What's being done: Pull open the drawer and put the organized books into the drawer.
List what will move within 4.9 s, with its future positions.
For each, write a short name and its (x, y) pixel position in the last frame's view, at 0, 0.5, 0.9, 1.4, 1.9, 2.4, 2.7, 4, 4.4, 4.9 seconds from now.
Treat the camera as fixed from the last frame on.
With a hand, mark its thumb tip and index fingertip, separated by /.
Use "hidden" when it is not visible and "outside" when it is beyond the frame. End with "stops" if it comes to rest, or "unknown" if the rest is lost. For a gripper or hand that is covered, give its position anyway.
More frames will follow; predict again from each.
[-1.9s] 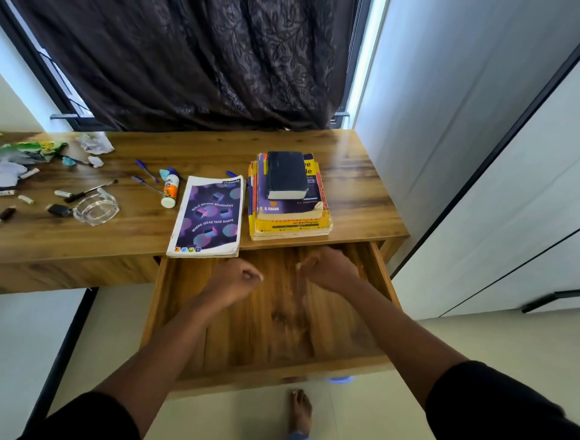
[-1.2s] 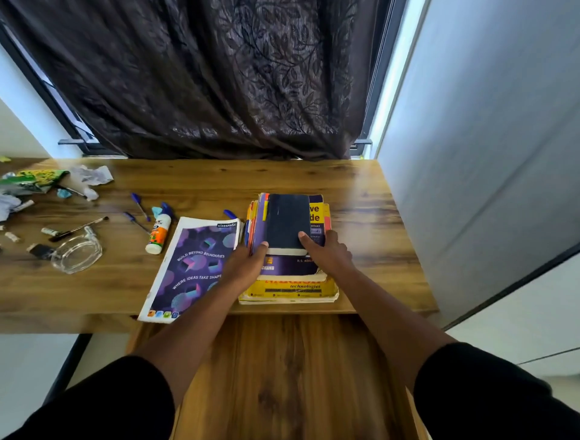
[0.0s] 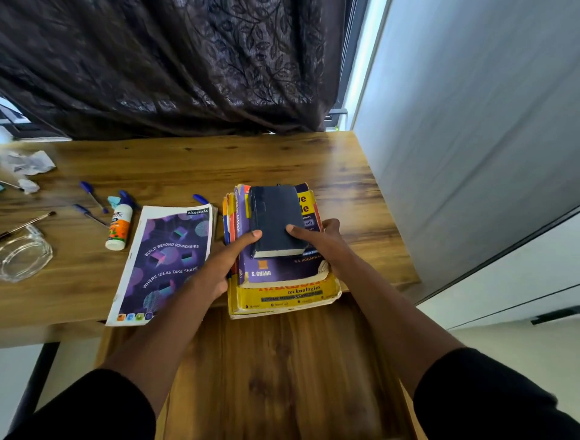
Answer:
stack of books with dark diary on top: (279, 247) (287, 306) (290, 327) (285, 410) (276, 421) (287, 382) (295, 373) (317, 361) (318, 358) (324, 357)
left hand: (262, 236)/(253, 234) (267, 298)/(256, 284) (276, 333)/(251, 304) outside/(252, 402) (259, 418)/(239, 396) (269, 372)/(251, 354) (278, 370)/(262, 350) (309, 355)/(288, 341) (315, 356)/(293, 334) (182, 360)/(186, 338)
right hand: (289, 229)/(316, 226) (300, 292)/(330, 275) (308, 329)/(337, 300) (305, 402)/(313, 333) (289, 390)/(300, 349) (299, 360)/(317, 327) (306, 361)/(327, 327) (329, 344)/(347, 311) (330, 343)/(339, 311) (223, 306)/(232, 295)

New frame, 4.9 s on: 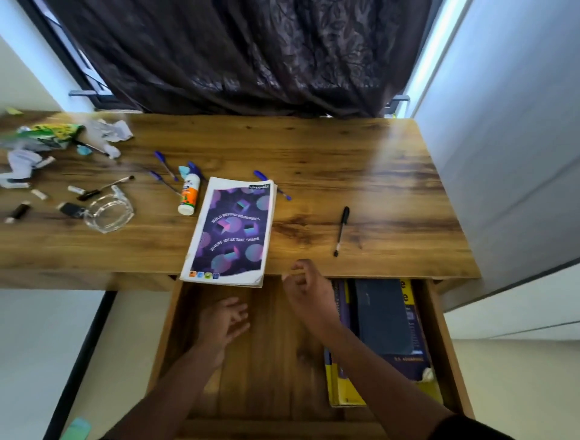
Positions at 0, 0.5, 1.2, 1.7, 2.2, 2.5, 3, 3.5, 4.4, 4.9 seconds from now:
purple and white Classmate notebook: (232, 230) (229, 230) (230, 241) (255, 332) (263, 346) (260, 345) (261, 346) (260, 360) (280, 349) (286, 345)
left hand: (240, 319)/(243, 301) (205, 274)/(202, 270) (172, 270)/(192, 265) (212, 331)/(217, 312) (226, 341)/(226, 326) (219, 340)/(219, 325) (224, 348)/(230, 340) (223, 363)/(229, 355) (247, 342)/(245, 336) (254, 337)/(250, 331)
right hand: (286, 274)/(292, 265) (250, 261)/(271, 259) (251, 262)/(262, 245) (282, 356)/(281, 320) (291, 355)/(288, 341) (289, 354)/(284, 337) (290, 358)/(286, 340) (291, 373)/(287, 357) (310, 356)/(316, 340) (298, 363)/(301, 334)

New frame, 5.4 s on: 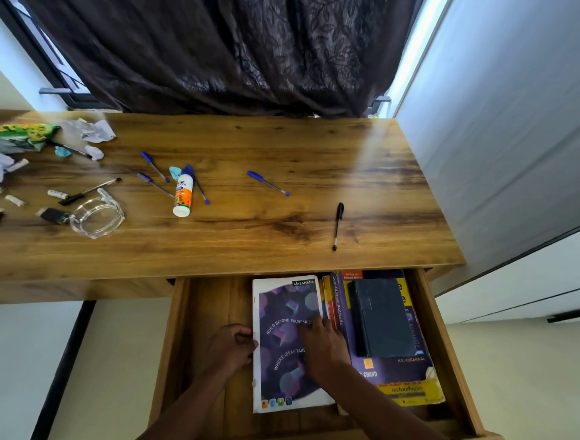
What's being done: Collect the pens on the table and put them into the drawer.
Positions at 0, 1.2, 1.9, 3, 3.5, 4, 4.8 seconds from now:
purple and white Classmate notebook: (290, 343) (285, 310) (285, 310) (285, 310) (285, 310) hidden hidden
black-capped pen: (337, 226) (323, 213) (226, 233) (189, 200) (161, 207) (144, 196) (98, 184)
blue-capped pen: (267, 182) (267, 182) (264, 180) (203, 205) (178, 212) (161, 202) (124, 192)
blue-capped pen: (198, 184) (198, 184) (198, 184) (198, 184) (199, 182) (201, 166) (124, 196)
left hand: (257, 343)/(254, 334) (269, 236)/(275, 231) (220, 219)/(236, 218) (198, 193)/(206, 192) (168, 196)/(173, 191) (147, 184)/(154, 181) (107, 175)/(105, 168)
right hand: (303, 359)/(302, 322) (326, 216)/(325, 207) (262, 200)/(256, 200) (206, 209)/(199, 202) (204, 189)/(200, 189) (199, 176)/(196, 177) (153, 177)/(151, 178)

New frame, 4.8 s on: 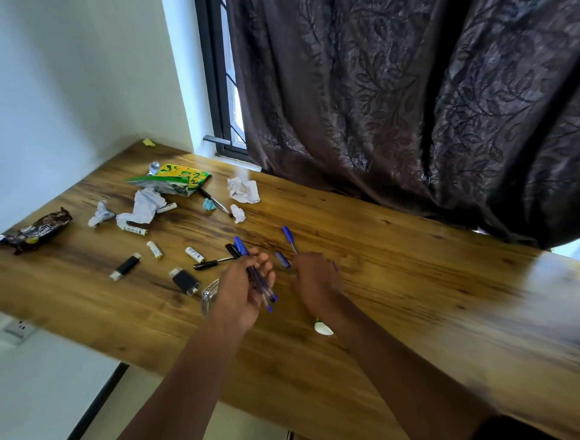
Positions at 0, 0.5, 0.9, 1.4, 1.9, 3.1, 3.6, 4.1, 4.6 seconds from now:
blue-capped pen: (285, 262) (281, 243) (245, 264) (247, 271) (247, 274) hidden hidden hidden hidden
blue-capped pen: (291, 241) (291, 241) (291, 241) (292, 239) (285, 238) (183, 277) (185, 274) hidden hidden
black-capped pen: (216, 262) (216, 262) (216, 262) (216, 262) (216, 262) (221, 262) (222, 241) (185, 258) (181, 261)
left hand: (259, 260)/(263, 253) (254, 251)/(263, 248) (249, 234)/(262, 245) (248, 245)/(253, 242) (248, 248)/(256, 246) (172, 267)/(179, 258) (175, 265)/(181, 259) (170, 246)/(184, 245) (166, 248)/(177, 242)
right hand: (300, 269)/(294, 267) (292, 255)/(289, 254) (261, 268)/(257, 258) (297, 253)/(293, 245) (297, 247)/(293, 244) (219, 259)/(219, 253) (220, 239)/(221, 235) (179, 259)/(181, 253) (214, 219)/(206, 213)

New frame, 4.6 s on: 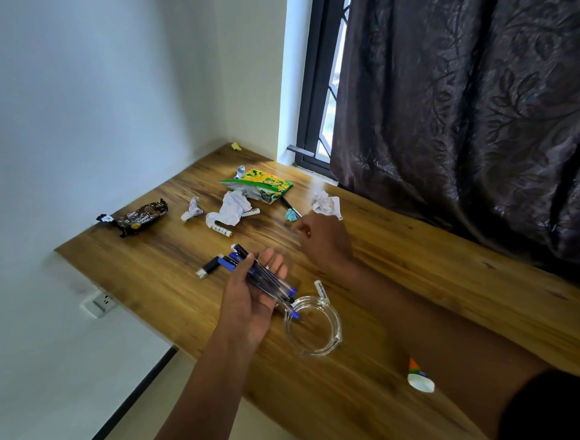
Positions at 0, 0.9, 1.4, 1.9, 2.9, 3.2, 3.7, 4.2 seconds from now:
black-capped pen: (292, 209) (294, 214) (299, 214) (370, 326) hidden hidden hidden hidden
left hand: (260, 257)/(267, 252) (266, 254)/(272, 251) (290, 248)/(308, 254) (386, 317)/(405, 321) outside outside outside outside
right hand: (303, 233)/(294, 226) (307, 225)/(306, 221) (322, 240)/(321, 233) (391, 373)/(392, 361) outside outside outside outside

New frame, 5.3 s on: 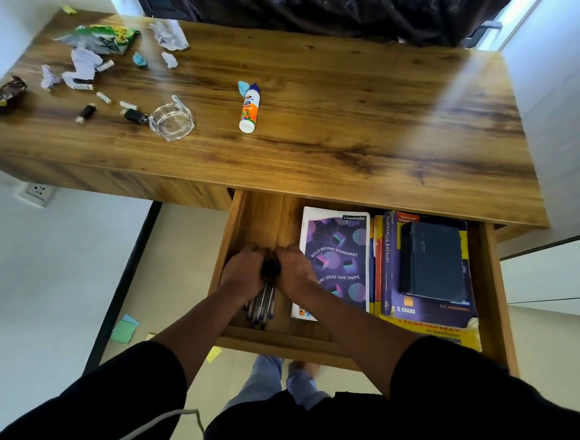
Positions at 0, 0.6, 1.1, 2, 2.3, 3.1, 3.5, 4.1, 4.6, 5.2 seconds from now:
purple and white Classmate notebook: (333, 263) (333, 263) (333, 263) (333, 263) (333, 263) (333, 263) (333, 263) (332, 266) (334, 269) (330, 283)
left hand: (266, 272)/(268, 257) (259, 277)/(264, 263) (263, 284)/(269, 263) (266, 277)/(267, 265) (266, 280)/(265, 262) (259, 269)/(261, 262) (257, 269)/(260, 265) (300, 249)/(300, 217) (317, 246)/(322, 206) (318, 257)/(324, 218)
right hand: (274, 273)/(276, 260) (274, 274)/(272, 265) (273, 272)/(274, 265) (286, 265)/(280, 266) (284, 271)/(279, 266) (260, 274)/(262, 260) (263, 277)/(270, 258) (314, 254)/(318, 222) (335, 242)/(350, 213) (339, 240)/(354, 226)

